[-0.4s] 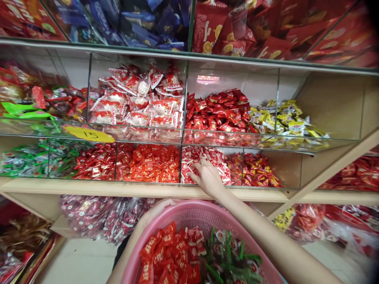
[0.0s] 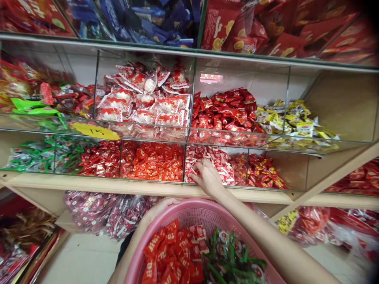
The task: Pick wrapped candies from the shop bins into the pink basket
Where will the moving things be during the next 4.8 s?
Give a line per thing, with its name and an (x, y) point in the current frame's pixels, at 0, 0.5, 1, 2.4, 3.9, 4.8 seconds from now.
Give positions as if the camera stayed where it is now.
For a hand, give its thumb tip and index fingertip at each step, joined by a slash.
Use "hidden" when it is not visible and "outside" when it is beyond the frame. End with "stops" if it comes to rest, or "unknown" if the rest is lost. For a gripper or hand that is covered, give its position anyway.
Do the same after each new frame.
red and white wrapped candy: hidden (206, 175) (201, 225) hidden hidden hidden
left hand: (181, 199)/(186, 202) (180, 202)/(187, 201) (181, 203)/(189, 202) (180, 198)/(185, 200) (181, 210)/(190, 200) (180, 209)/(189, 200)
right hand: (191, 173)/(194, 171) (198, 175)/(201, 177) (199, 230)/(200, 229) (194, 170)/(195, 175) (219, 209)/(211, 199) (224, 175)/(223, 174)

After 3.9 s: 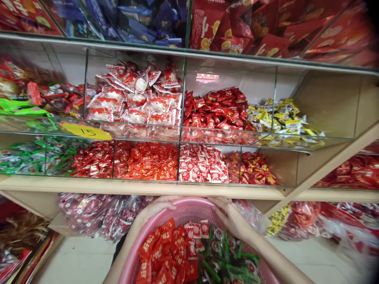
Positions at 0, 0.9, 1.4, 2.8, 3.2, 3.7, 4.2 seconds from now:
red and white wrapped candy: hidden hidden hidden hidden hidden (231, 166) (203, 222)
right hand: (214, 206)/(206, 197) (218, 173)/(217, 173) (213, 167)/(214, 168) (214, 176)/(214, 179) (221, 165)/(224, 165) (228, 163)/(229, 164) (203, 223)/(205, 229)

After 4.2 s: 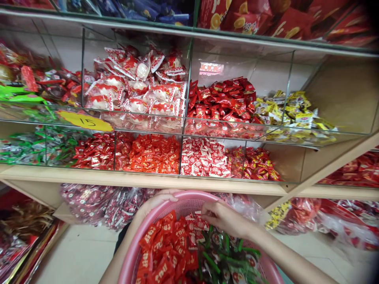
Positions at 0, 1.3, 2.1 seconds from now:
red and white wrapped candy: hidden (220, 168) (199, 212)
right hand: (204, 216)/(205, 222) (215, 169)/(218, 168) (201, 211)/(198, 214)

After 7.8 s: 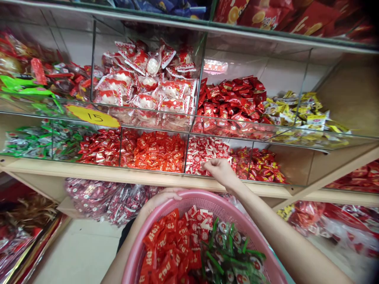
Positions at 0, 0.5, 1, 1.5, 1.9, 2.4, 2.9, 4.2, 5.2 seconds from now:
pink plastic basket: (201, 245) (201, 245) (202, 244) (200, 238) (198, 237) (197, 240) (198, 241) (199, 237) (197, 240)
red and white wrapped candy: (204, 166) (204, 215) hidden hidden hidden hidden hidden hidden hidden
red and white wrapped candy: hidden hidden hidden hidden hidden hidden hidden (211, 161) (207, 201)
right hand: (203, 165)/(209, 173) (207, 221)/(217, 228) (205, 186)/(204, 186) (205, 156)/(202, 145) (205, 156)/(202, 147) (205, 158)/(203, 146) (205, 178)/(201, 161) (209, 162)/(211, 167) (199, 205)/(202, 209)

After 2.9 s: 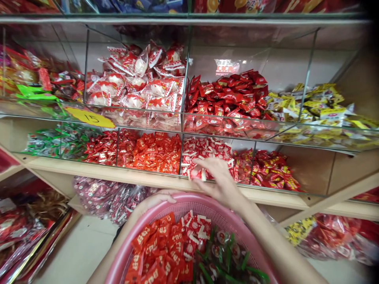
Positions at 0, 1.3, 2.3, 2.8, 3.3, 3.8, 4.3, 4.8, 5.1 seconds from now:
red and white wrapped candy: hidden (209, 163) (199, 206) hidden hidden hidden hidden hidden hidden
red and white wrapped candy: hidden hidden hidden hidden (215, 164) (215, 164) (189, 205) hidden hidden
right hand: (197, 180)/(193, 162) (206, 163)/(209, 170) (190, 209)/(193, 214) (193, 185)/(198, 195) (212, 165)/(211, 160) (212, 162)/(210, 162) (197, 198)/(195, 201) (197, 194)/(195, 197) (205, 173)/(204, 172)

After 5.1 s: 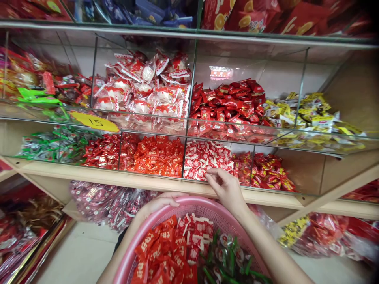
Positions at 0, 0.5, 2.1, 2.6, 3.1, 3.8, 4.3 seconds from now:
right hand: (208, 175)/(206, 174) (200, 161)/(204, 171) unknown

